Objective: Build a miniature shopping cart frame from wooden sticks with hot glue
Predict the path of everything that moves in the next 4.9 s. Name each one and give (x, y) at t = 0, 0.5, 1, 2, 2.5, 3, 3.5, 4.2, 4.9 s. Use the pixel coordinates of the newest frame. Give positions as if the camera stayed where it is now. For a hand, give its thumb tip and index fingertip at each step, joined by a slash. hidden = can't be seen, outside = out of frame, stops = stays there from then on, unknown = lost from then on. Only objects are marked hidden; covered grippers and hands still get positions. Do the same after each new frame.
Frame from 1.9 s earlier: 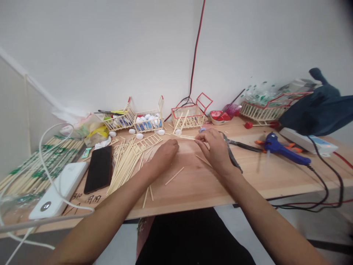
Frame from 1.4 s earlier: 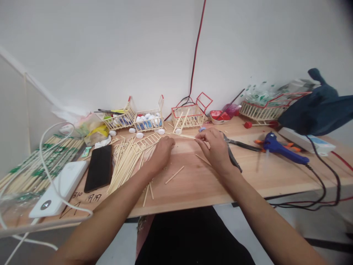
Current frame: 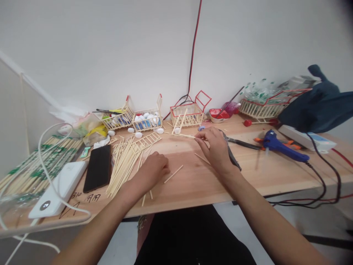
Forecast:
ladder-like wooden cart base with upright posts: (189, 136) (190, 135) (191, 136) (190, 135) (182, 145) (182, 149) (185, 148) (182, 149) (183, 146)
left hand: (166, 167)/(165, 171) (178, 153)/(179, 158) (176, 155)/(178, 159) (198, 167)/(199, 169) (194, 187)/(193, 189) (193, 184)/(197, 185) (155, 147)/(160, 143) (166, 155)/(170, 149) (164, 155)/(170, 153)
right hand: (196, 138)/(196, 139) (198, 137)/(198, 139) (199, 137)/(199, 139) (197, 137)/(197, 138) (186, 148)/(188, 149) (186, 153)/(186, 155) (201, 139)/(197, 137) (191, 151)/(190, 142) (178, 160)/(173, 153)

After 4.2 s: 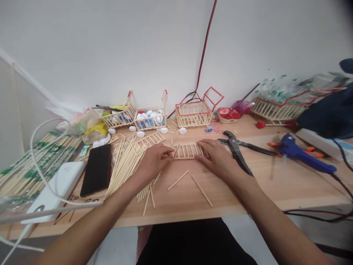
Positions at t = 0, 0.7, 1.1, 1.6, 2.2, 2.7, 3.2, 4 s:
left hand: (170, 158)/(175, 152) (168, 158)/(174, 156) (173, 158)/(174, 155) (177, 158)/(176, 154) (177, 157)/(175, 160) (176, 157)/(174, 161) (166, 147)/(170, 144) (173, 142)/(170, 151)
right hand: (198, 155)/(196, 144) (184, 164)/(178, 157) (182, 162)/(177, 159) (181, 163)/(176, 160) (181, 163)/(177, 161) (181, 163)/(175, 159) (180, 168)/(175, 160) (179, 170)/(175, 161)

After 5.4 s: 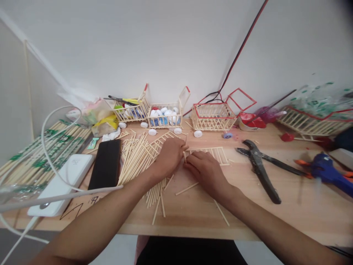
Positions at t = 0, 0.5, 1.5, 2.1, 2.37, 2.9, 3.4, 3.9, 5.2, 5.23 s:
ladder-like wooden cart base with upright posts: (207, 153) (206, 155) (195, 158) (201, 158) (201, 157) (201, 158) (201, 158) (203, 158) stops
short wooden stick: hidden hidden hidden hidden hidden hidden (155, 131) (174, 135) (189, 137) (190, 137)
left hand: (187, 145)/(182, 155) (187, 146)/(181, 156) (176, 138)/(179, 140) (151, 127)/(150, 129) (151, 126)/(148, 132) (147, 141)/(146, 145) (153, 134)/(155, 134) (173, 139)/(175, 135) (194, 141)/(193, 140) (193, 141)/(193, 141)
right hand: (185, 163)/(187, 166) (187, 165)/(189, 168) (191, 162)/(192, 155) (210, 152)/(205, 148) (212, 151)/(206, 148) (212, 149)/(207, 147) (214, 148)/(209, 145) (216, 146)/(210, 145) (335, 179)/(345, 170) (334, 177)/(345, 169)

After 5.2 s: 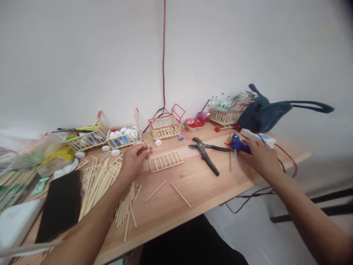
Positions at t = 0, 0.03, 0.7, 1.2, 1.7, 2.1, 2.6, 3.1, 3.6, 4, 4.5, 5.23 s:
blue hot glue gun: (240, 145) (241, 145) (210, 139) (177, 133) (174, 139) stops
left hand: (152, 150)/(152, 150) (151, 150)/(152, 150) (149, 152)/(150, 154) stops

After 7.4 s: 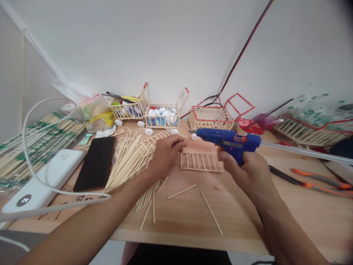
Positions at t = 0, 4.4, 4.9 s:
ladder-like wooden side panel: (150, 144) hidden (199, 81)

